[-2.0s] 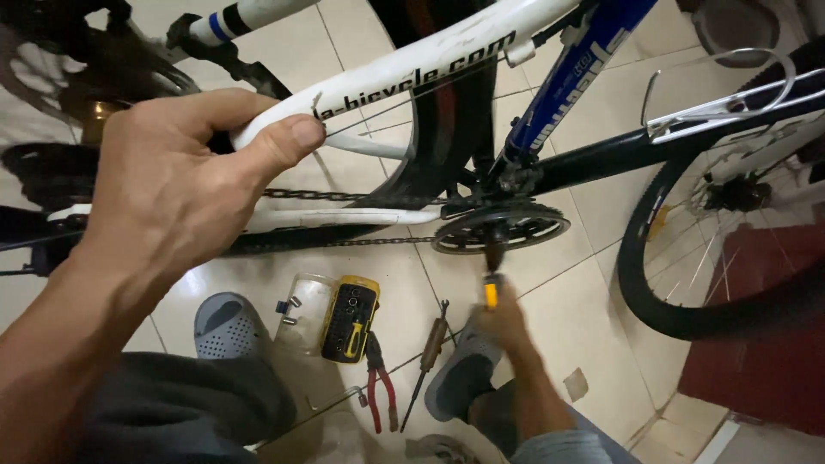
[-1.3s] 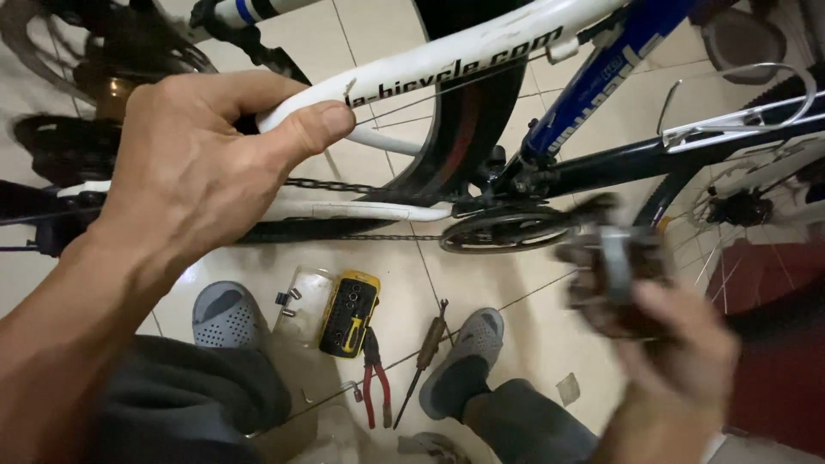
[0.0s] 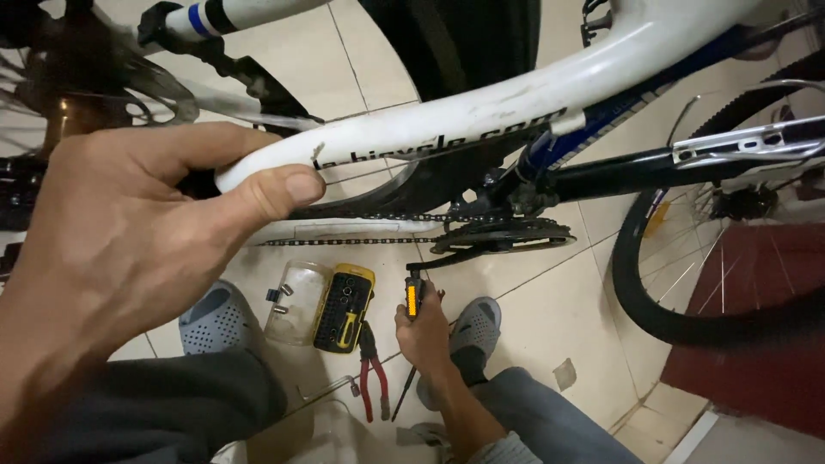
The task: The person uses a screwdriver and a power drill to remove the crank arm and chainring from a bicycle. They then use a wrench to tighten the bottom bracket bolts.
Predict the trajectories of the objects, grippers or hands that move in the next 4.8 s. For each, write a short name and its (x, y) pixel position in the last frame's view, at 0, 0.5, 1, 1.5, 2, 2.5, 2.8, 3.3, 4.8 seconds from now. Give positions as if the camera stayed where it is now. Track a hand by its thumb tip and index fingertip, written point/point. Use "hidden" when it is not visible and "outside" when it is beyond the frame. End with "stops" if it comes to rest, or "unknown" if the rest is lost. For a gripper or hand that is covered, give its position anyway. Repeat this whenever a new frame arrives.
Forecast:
white, blue and black bicycle: (541, 155) (539, 154) (545, 151) (514, 148) (519, 149) (501, 139) (511, 135) (537, 135) (511, 127)
bicycle pedal and crank arm: (414, 296) (412, 297) (414, 294) (421, 317) (419, 305) (410, 293) (410, 293) (407, 294) (396, 281)
left hand: (310, 179)/(299, 163) (295, 173)/(284, 151) (329, 183)/(265, 132) (484, 291)/(472, 235) (514, 250)/(495, 205) (306, 201)/(237, 169) (351, 187)/(301, 173) (588, 183)/(545, 135) (613, 155)/(579, 136)
right hand: (395, 306)/(414, 283) (397, 306)/(420, 280) (395, 303)/(421, 280) (399, 314)/(410, 303) (407, 304)/(429, 294) (398, 312)/(417, 295) (397, 309)/(417, 290) (398, 312)/(417, 298) (404, 288)/(407, 298)

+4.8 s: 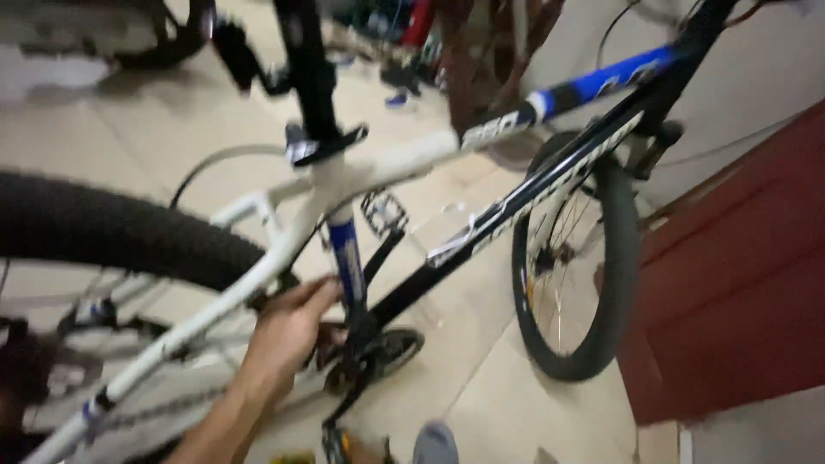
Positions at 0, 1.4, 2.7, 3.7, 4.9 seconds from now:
white, blue and black bicycle: (351, 277) (352, 289) (353, 294) (345, 309) (353, 298)
bicycle pedal and crank arm: (335, 442) (317, 458) (315, 457) (285, 446) (314, 456)
left hand: (339, 281)/(341, 275) (192, 316)/(166, 366) (198, 316)/(154, 377) (197, 316)/(167, 371) (199, 310)/(145, 378)
right hand: (344, 445)/(353, 455) outside/(314, 461) outside/(313, 463) outside outside

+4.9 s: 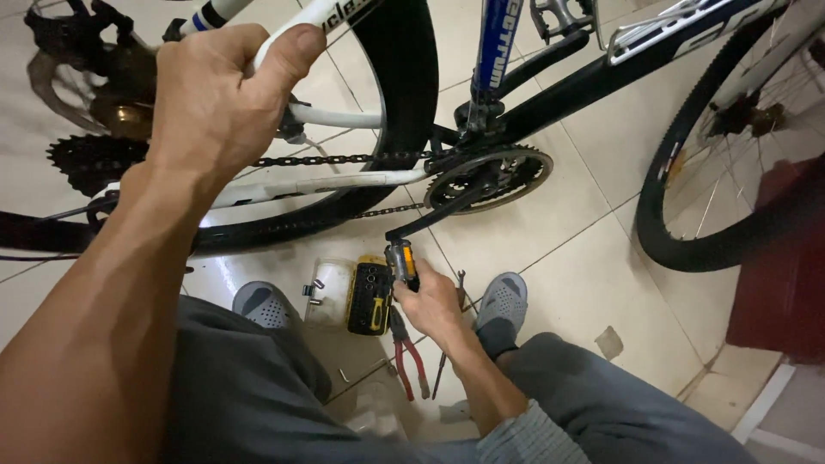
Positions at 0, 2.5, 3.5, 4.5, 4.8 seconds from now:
white, blue and black bicycle: (487, 88) (468, 80) (483, 79) (487, 83) (466, 75)
brown-handled screwdriver: (442, 363) (448, 332) (440, 331) (410, 319) (410, 319)
left hand: (314, 27)/(256, 104) (309, 47)/(285, 78) (457, 116)/(441, 133) (354, 73)/(268, 105) (331, 49)/(260, 89)
right hand: (395, 283)/(405, 272) (447, 309)/(459, 298) (435, 306)/(450, 282) (478, 118)/(503, 80) (473, 117)/(493, 72)

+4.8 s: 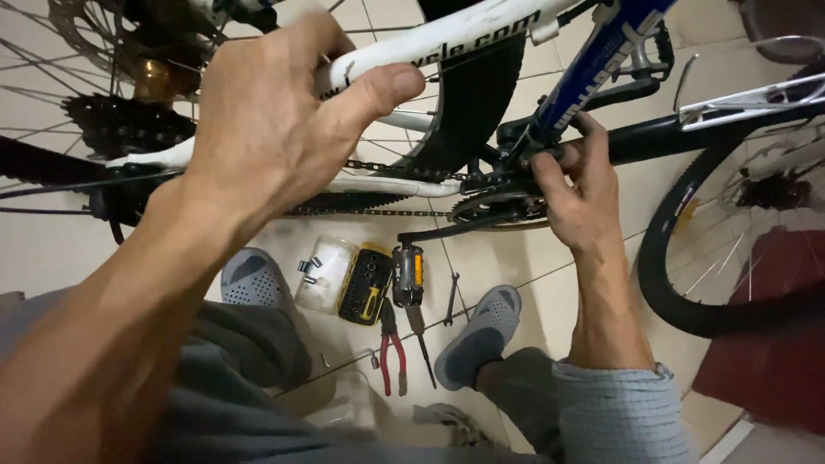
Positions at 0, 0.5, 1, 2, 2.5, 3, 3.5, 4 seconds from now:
left hand: (419, 72)/(329, 96) (419, 78)/(359, 42) (418, 74)/(359, 42) (413, 71)/(368, 54) (414, 75)/(350, 42) (415, 75)/(358, 47) (416, 75)/(356, 44) (415, 73)/(361, 50)
right hand: (536, 158)/(566, 112) (544, 160)/(560, 115) (546, 156)/(559, 130) (545, 154)/(559, 140) (541, 154)/(558, 134) (543, 152)/(555, 135) (542, 153)/(554, 141) (550, 154)/(569, 142)

